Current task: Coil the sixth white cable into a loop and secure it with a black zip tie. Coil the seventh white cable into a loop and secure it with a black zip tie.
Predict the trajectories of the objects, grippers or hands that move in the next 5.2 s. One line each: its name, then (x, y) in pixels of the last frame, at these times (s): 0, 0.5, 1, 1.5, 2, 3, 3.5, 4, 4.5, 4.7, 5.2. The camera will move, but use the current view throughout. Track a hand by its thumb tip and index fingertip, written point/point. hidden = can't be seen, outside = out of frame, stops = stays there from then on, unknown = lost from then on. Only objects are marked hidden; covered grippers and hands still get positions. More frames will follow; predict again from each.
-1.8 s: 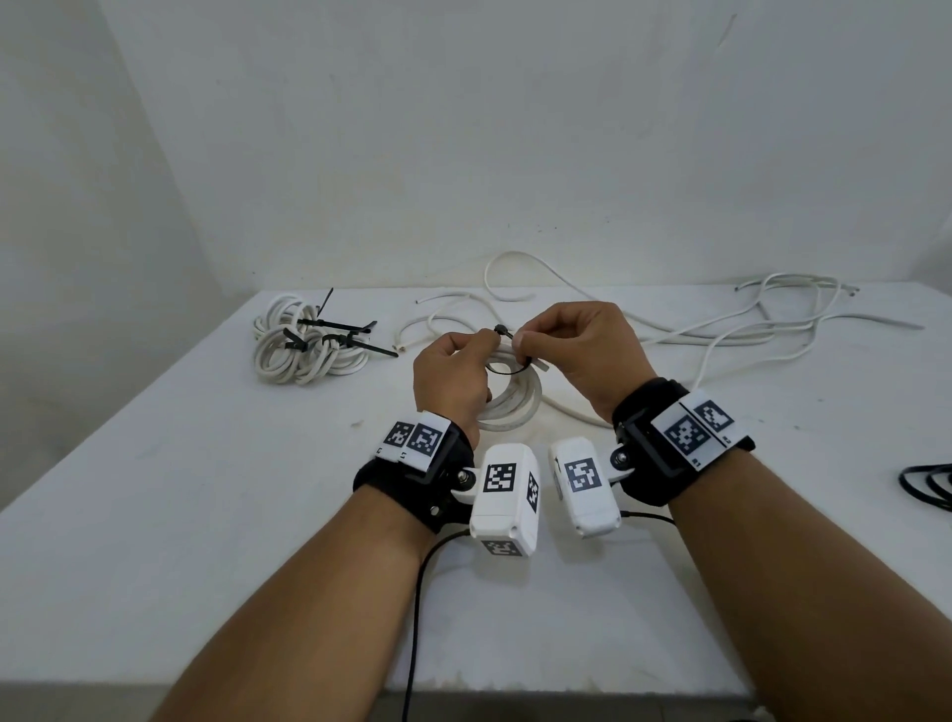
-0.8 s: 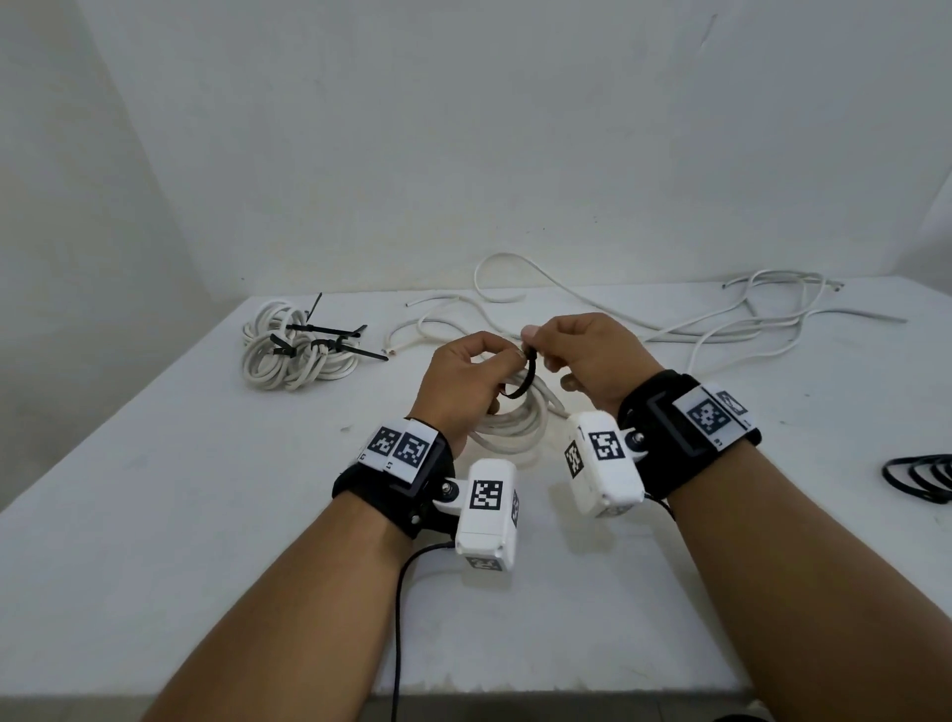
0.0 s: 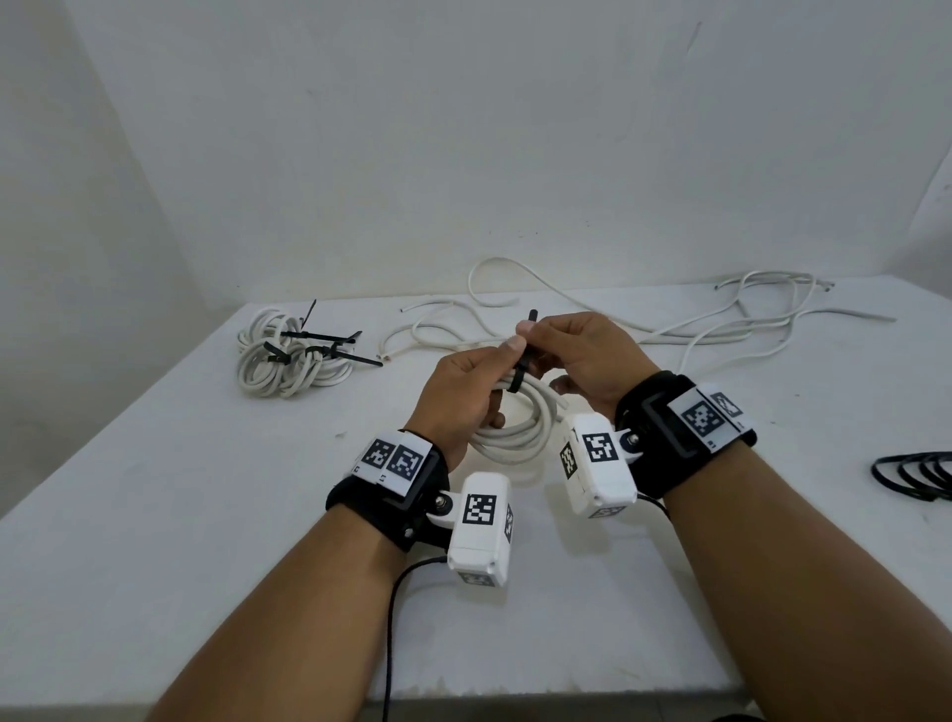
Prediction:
white cable: (516, 421) (444, 371) (251, 389) (235, 428) (236, 425) stops
black zip tie: (524, 354) (428, 314) (262, 377) (279, 417) (282, 416) (290, 416) stops
white cable: hidden hidden hidden hidden (608, 344) (583, 300) (507, 305) (471, 356) (522, 378) (514, 364) (489, 342)
left hand: (518, 339)/(523, 375) (425, 308)/(446, 323) (275, 411)/(247, 386) (251, 398)/(251, 408) (420, 320)/(437, 318) (430, 301)/(459, 298) (473, 325)/(478, 358) (460, 305)/(487, 301) (505, 373)/(521, 411) (505, 355)/(530, 385) (503, 324)/(520, 311)
right hand: (519, 324)/(519, 355) (478, 339)/(468, 369) (417, 509)/(444, 406) (421, 517)/(445, 408) (451, 514)/(457, 412) (471, 392)/(474, 378) (529, 296)/(525, 306) (483, 383)/(490, 397) (506, 395)/(522, 387) (513, 356)/(532, 348) (493, 356)/(507, 421)

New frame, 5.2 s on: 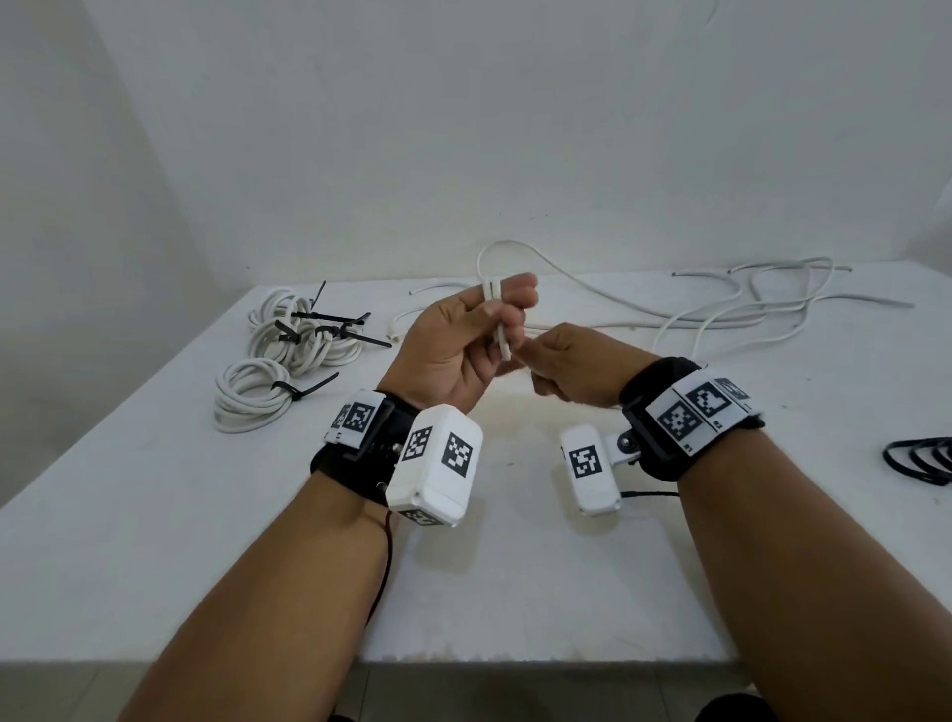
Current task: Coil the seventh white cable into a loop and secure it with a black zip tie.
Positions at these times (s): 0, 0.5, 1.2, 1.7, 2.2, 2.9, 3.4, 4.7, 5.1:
white cable: (498, 320) (507, 353) (516, 352) (488, 324) (517, 371) (521, 353) (516, 334) (516, 341) (491, 319)
left hand: (512, 302)/(530, 290) (505, 345)/(522, 337) (504, 317)/(512, 352) (478, 295)/(503, 288) (503, 356)/(512, 389) (520, 324)/(564, 350) (504, 308)/(556, 320) (492, 317)/(537, 359) (449, 274)/(492, 309)
right hand: (502, 335)/(515, 399) (510, 416)/(502, 417) (531, 315)/(536, 320) (496, 339)/(490, 382) (506, 384)/(513, 389) (537, 313)/(548, 322) (536, 296)/(541, 345) (542, 307)/(535, 308) (521, 300)/(490, 286)

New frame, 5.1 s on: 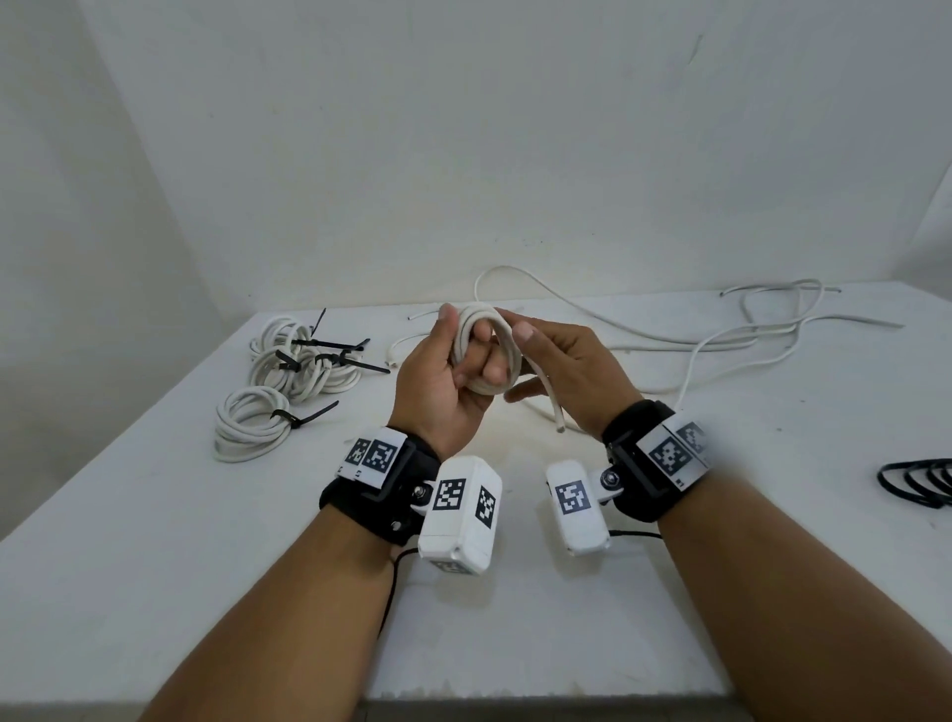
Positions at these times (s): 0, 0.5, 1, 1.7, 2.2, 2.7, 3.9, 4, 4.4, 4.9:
white cable: (486, 348) (510, 380) (482, 356) (497, 368) (497, 371) (603, 384) (682, 418) (678, 413) (575, 379) (495, 402)
black zip tie: hidden hidden hidden hidden hidden hidden (899, 487) (899, 477) (761, 395) (511, 364)
left hand: (446, 305)/(487, 339) (477, 350)/(505, 358) (452, 330)/(453, 351) (473, 343)/(479, 362) (478, 327)/(465, 355) (615, 331)/(612, 349) (686, 365)/(669, 384) (680, 360)/(664, 378) (572, 331)/(557, 349) (494, 359)/(492, 374)
right hand: (516, 330)/(485, 316) (514, 355)/(495, 343) (493, 354)/(511, 366) (510, 353)/(522, 355) (499, 358)/(511, 383) (610, 367)/(625, 390) (899, 463)/(911, 459) (892, 449)/(905, 443) (749, 384)/(767, 377) (520, 377)/(516, 363)

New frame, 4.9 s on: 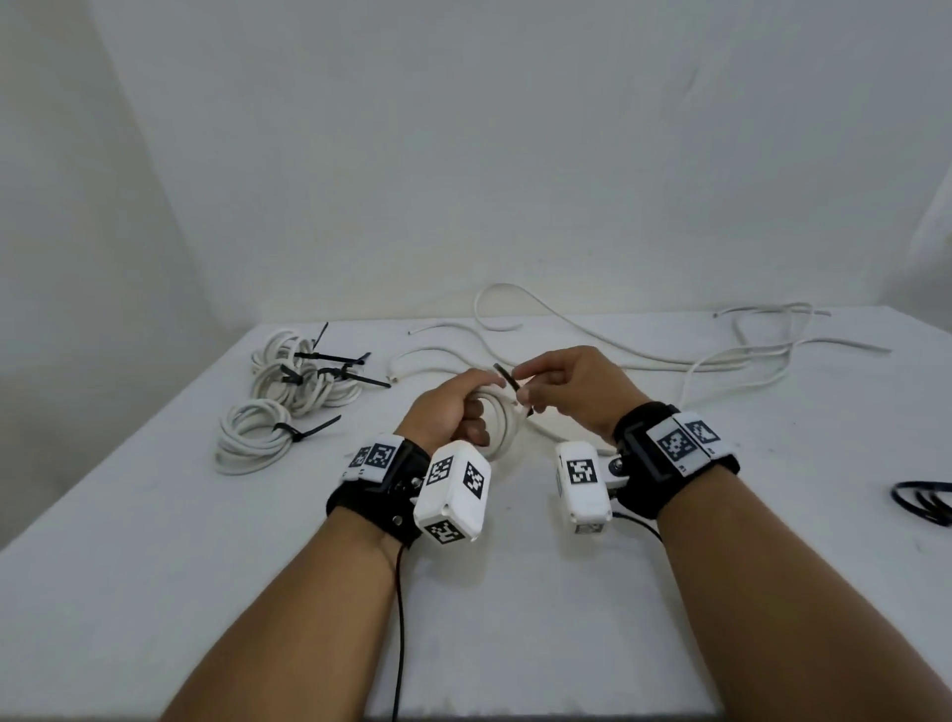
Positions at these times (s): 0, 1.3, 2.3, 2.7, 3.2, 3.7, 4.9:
white cable: (495, 420) (521, 432) (523, 445) (519, 463) (517, 425) (500, 429) (497, 436)
black zip tie: (512, 383) (560, 382) (526, 448) (523, 463) (510, 404) (503, 389) (515, 407)
left hand: (495, 378)/(492, 392) (528, 381)/(496, 397) (540, 396)/(553, 389) (550, 421)/(558, 406) (519, 376)/(510, 389) (496, 384)/(487, 394) (507, 393)/(501, 401)
right hand: (520, 396)/(517, 382) (566, 364)/(568, 366) (532, 414)/(528, 406) (538, 432)/(542, 417) (540, 403)/(519, 379) (497, 413)/(495, 403) (521, 383)/(527, 383)

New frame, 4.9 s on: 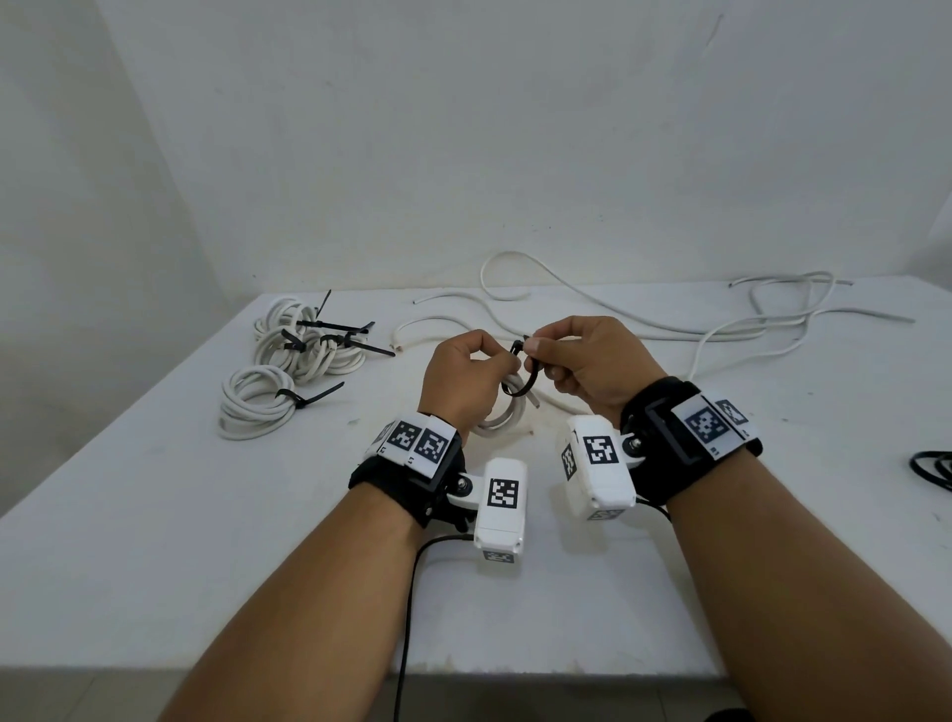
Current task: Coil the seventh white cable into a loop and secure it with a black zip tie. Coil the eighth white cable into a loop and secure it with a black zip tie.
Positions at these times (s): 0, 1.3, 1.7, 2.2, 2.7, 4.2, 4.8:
white cable: (503, 402) (506, 390) (514, 395) (536, 401) (448, 332) hidden hidden
black zip tie: (521, 372) (520, 372) (534, 365) (559, 346) (454, 289) hidden hidden
left hand: (513, 358)/(507, 366) (518, 346)/(520, 351) (527, 350)/(537, 361) (531, 331)/(551, 361) (431, 321)/(452, 301) (419, 325)/(417, 330) (430, 353)/(426, 350)
right hand: (528, 347)/(534, 347) (524, 345)/(540, 347) (546, 321)/(555, 341) (557, 307)/(545, 338) (522, 353)/(509, 381) (450, 489)/(475, 398) (465, 496)/(475, 400)

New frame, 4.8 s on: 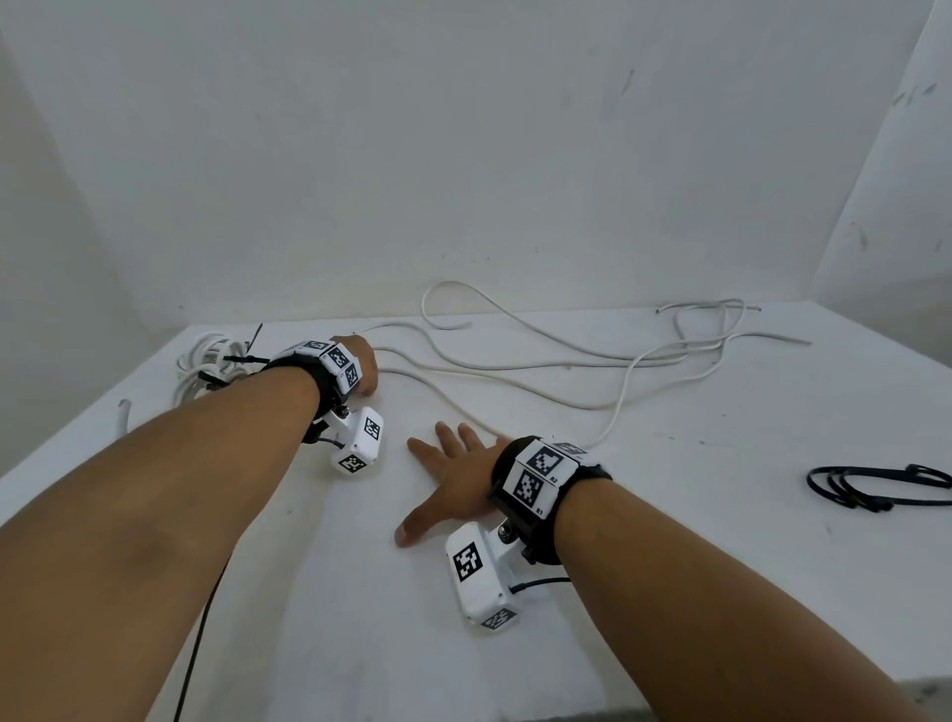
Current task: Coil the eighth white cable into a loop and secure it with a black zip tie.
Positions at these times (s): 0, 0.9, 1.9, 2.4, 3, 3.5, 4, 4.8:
white cable: (620, 402) (455, 349) (434, 424) (468, 395) (423, 391) (462, 404) (464, 383) (476, 405)
left hand: (367, 387)/(365, 383) (366, 321)/(372, 330) (419, 378)/(439, 376) (461, 379)/(489, 414) (421, 361)/(439, 358) (456, 390)/(478, 428) (448, 363)/(466, 384) (454, 407)/(464, 441)
right hand: (398, 540)/(411, 436) (435, 380)/(450, 377) (435, 439)/(449, 453) (476, 370)/(473, 366) (433, 439)/(424, 446) (466, 399)/(477, 397) (470, 353)/(487, 410) (459, 420)/(481, 412)

